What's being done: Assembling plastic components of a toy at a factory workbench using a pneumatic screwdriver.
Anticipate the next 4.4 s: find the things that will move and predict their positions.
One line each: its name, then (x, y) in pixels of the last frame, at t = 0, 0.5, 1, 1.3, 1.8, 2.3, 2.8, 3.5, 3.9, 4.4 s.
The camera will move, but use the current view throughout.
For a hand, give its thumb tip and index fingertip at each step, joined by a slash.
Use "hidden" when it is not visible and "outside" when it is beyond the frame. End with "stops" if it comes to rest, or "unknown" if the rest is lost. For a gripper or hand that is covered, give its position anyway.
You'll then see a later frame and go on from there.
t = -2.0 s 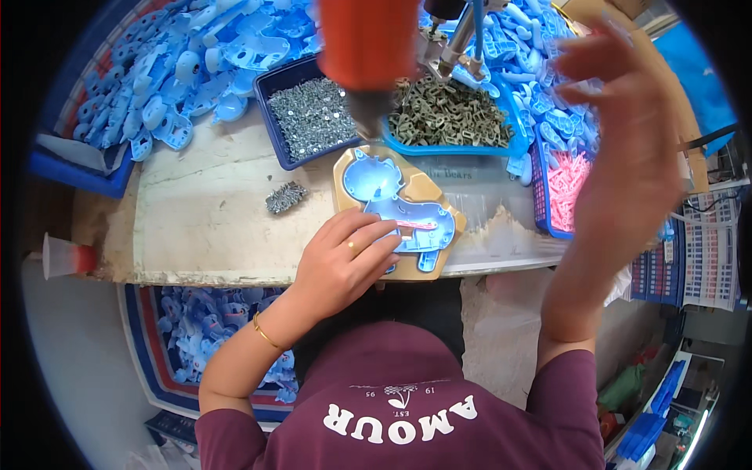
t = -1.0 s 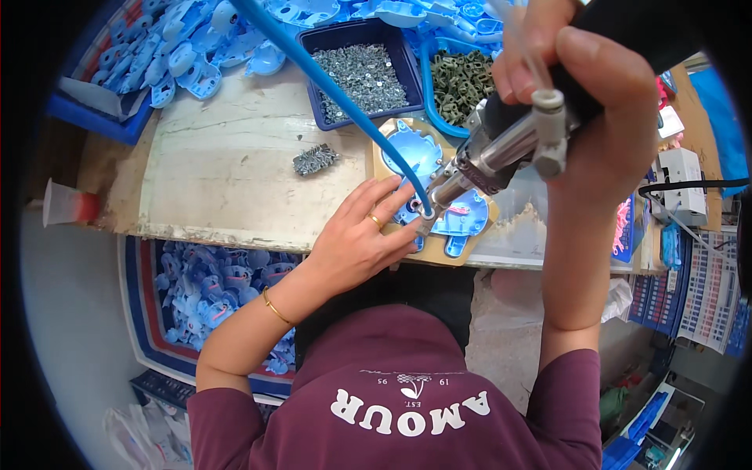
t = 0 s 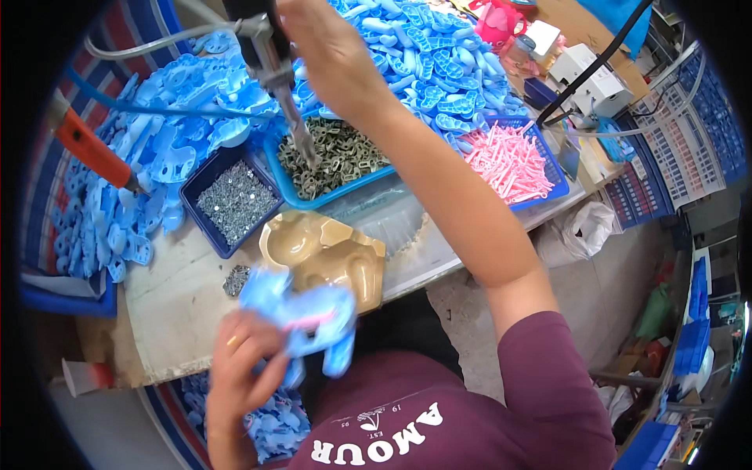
black pneumatic screwdriver with blue hose: (261, 29) (206, 72) stops
blue toy body shell: hidden hidden hidden hidden hidden hidden (142, 231) (178, 257) (243, 338) (318, 256)
blue toy body shell: hidden hidden hidden hidden hidden hidden (172, 206) (199, 273) (194, 262) (194, 262)
small blue toy leg: hidden hidden (352, 237) (351, 265) (360, 271) (360, 282) (361, 292) stops
left hand: (278, 363)/(273, 351) (230, 381)/(214, 351) (357, 264)/(348, 227) (346, 295)/(348, 273) (370, 309)/(374, 287) (331, 345)/(339, 332) (153, 239)/(150, 222) (175, 294)/(174, 284) (212, 371)/(216, 364) (287, 319)/(264, 273)
right hand: (273, 22)/(273, 19) (458, 85)/(458, 75) (373, 233)/(347, 220) (455, 88)/(455, 85) (469, 51)/(475, 54) (312, 288)/(307, 267) (314, 273)/(310, 262) (270, 274)/(257, 263) (258, 317)/(228, 291) (349, 273)/(312, 268)

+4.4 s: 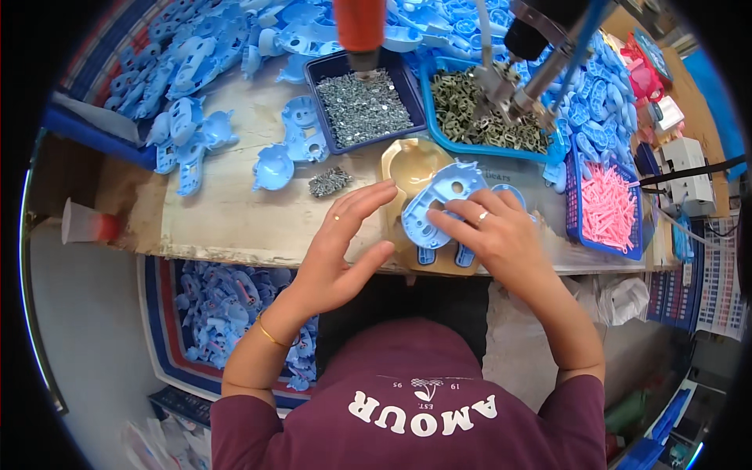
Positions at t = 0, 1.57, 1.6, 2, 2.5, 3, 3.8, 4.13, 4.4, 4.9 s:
pink plastic lever: hidden hidden hidden hidden hidden hidden hidden hidden (631, 187) (499, 205)
small olive plastic clip: hidden hidden hidden hidden hidden hidden (444, 192) (443, 197) (446, 206) (455, 208)
left hand: (388, 249)/(393, 191) (422, 245)/(420, 216) (423, 245)/(423, 212) (454, 246)/(462, 196) (451, 250)/(456, 199) (452, 251)/(458, 201) (442, 201)/(447, 190) (442, 199)/(445, 197) (437, 195)/(439, 198) (456, 192)/(456, 203)
right hand: (466, 233)/(436, 211) (477, 249)/(465, 204) (478, 250)/(467, 204) (477, 247)/(477, 204) (482, 229)/(482, 192) (471, 111)/(478, 105) (588, 170)/(587, 162) (598, 177)/(600, 170) (625, 176)/(625, 174) (502, 207)/(513, 192)

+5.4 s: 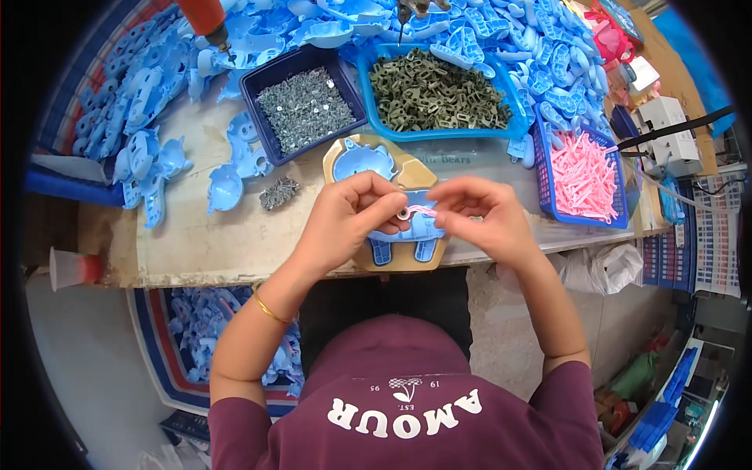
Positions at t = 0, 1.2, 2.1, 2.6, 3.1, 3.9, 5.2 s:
orange electric screwdriver: (203, 15) (203, 15) (203, 15) outside outside (470, 57) (490, 104)
pink plastic lever: (421, 211) (389, 215) stops
small olive plastic clip: (401, 213) hidden (375, 217) (375, 217) (375, 217) hidden hidden
left hand: (399, 196)/(401, 204) (374, 252)/(373, 222) (352, 217)/(344, 190) (320, 140)/(312, 125) (336, 135)/(329, 123) (408, 219)/(391, 203) (409, 239)/(410, 215)
right hand: (435, 222)/(431, 203) (406, 223)/(398, 209) (309, 144)/(302, 75) (305, 50)/outside (365, 55)/(368, 5) (367, 144)/(353, 84) (430, 147)/(435, 119)

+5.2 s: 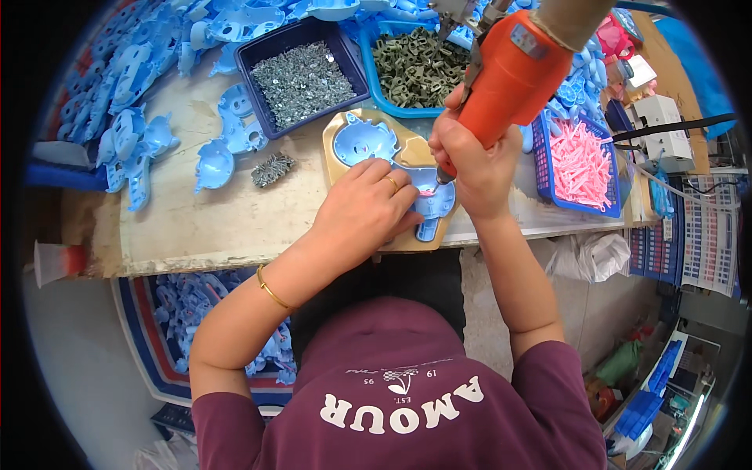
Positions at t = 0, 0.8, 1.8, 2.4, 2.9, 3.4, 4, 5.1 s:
orange electric screwdriver: (505, 85) (168, 29) stops
black pneumatic screwdriver with blue hose: (470, 14) outside (504, 62) outside stops
blue toy body shell: (399, 183) (399, 183) (399, 183) (225, 329) hidden hidden hidden hidden
small blue toy leg: hidden hidden hidden hidden (395, 142) (438, 193) (427, 209) (427, 230)
small blue toy leg: hidden hidden hidden hidden hidden hidden (506, 25) (377, 219)
pink plastic lever: (423, 194) (423, 194) (423, 194) (228, 331) hidden hidden hidden hidden
left hand: (409, 219)/(411, 194) (365, 227)/(375, 201) (382, 233)/(384, 211) (207, 355)/(195, 342) (348, 227)/(352, 150) (410, 233)/(436, 213) (419, 249)/(427, 221) (219, 48)/(232, 30)

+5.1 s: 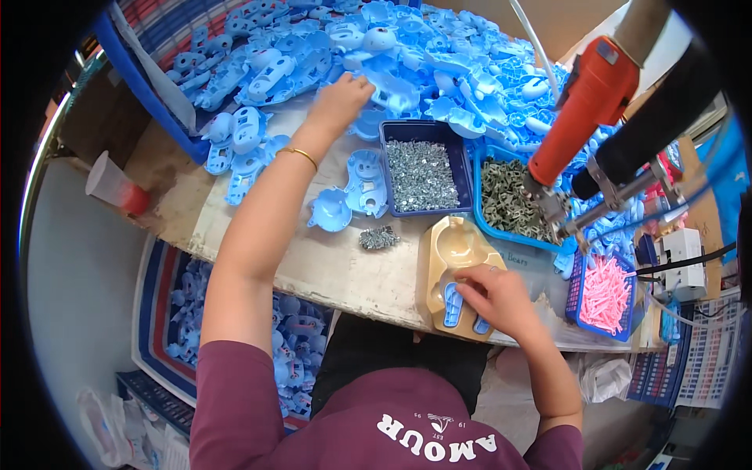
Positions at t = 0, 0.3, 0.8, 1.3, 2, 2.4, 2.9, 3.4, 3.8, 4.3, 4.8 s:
blue toy body shell: (382, 94) (393, 122) (467, 273) (471, 279) (470, 280) stops
pink plastic lever: hidden hidden hidden hidden hidden hidden hidden hidden hidden (609, 263) (531, 290)
small olive plastic clip: hidden hidden hidden hidden hidden hidden (538, 209) (540, 194) (482, 275) stops
left hand: (356, 103)/(371, 92) (371, 149)/(381, 141) (449, 322)/(468, 311) (479, 334)/(498, 280) (469, 323)/(490, 269) (467, 325)/(487, 270) (467, 330)/(482, 271) (483, 308)/(494, 261) (481, 280)/(485, 271) (478, 282)/(481, 279) (482, 263)/(478, 270)
right hand: (459, 289)/(461, 275) (465, 289)/(464, 277) (526, 274)/(527, 259) (492, 321)/(502, 282) (492, 318)/(501, 280) (490, 316)/(499, 281) (546, 217)/(543, 208) (547, 206)/(543, 199) (535, 270)/(531, 265) (602, 261)/(606, 273) (542, 307)/(538, 294)

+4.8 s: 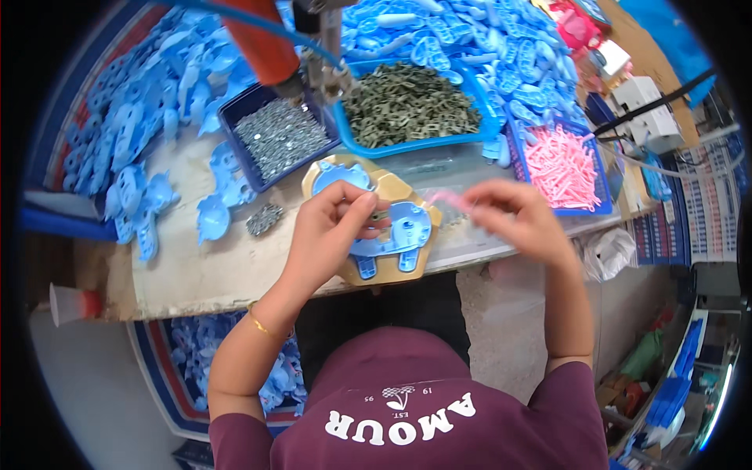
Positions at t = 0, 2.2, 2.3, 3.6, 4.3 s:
orange electric screwdriver: (259, 41) hidden hidden hidden outside
pink plastic lever: (449, 200) (371, 227) stops
small olive plastic clip: (376, 214) (331, 245) (331, 243) hidden (271, 252)
left hand: (370, 196)/(374, 205) (360, 271)/(364, 243) (360, 271)/(364, 242) (370, 255)/(365, 234) (285, 156)/(279, 149)
right hand: (472, 215)/(462, 201) (389, 232)/(386, 222) (395, 229)/(392, 220) outside (257, 62)/outside

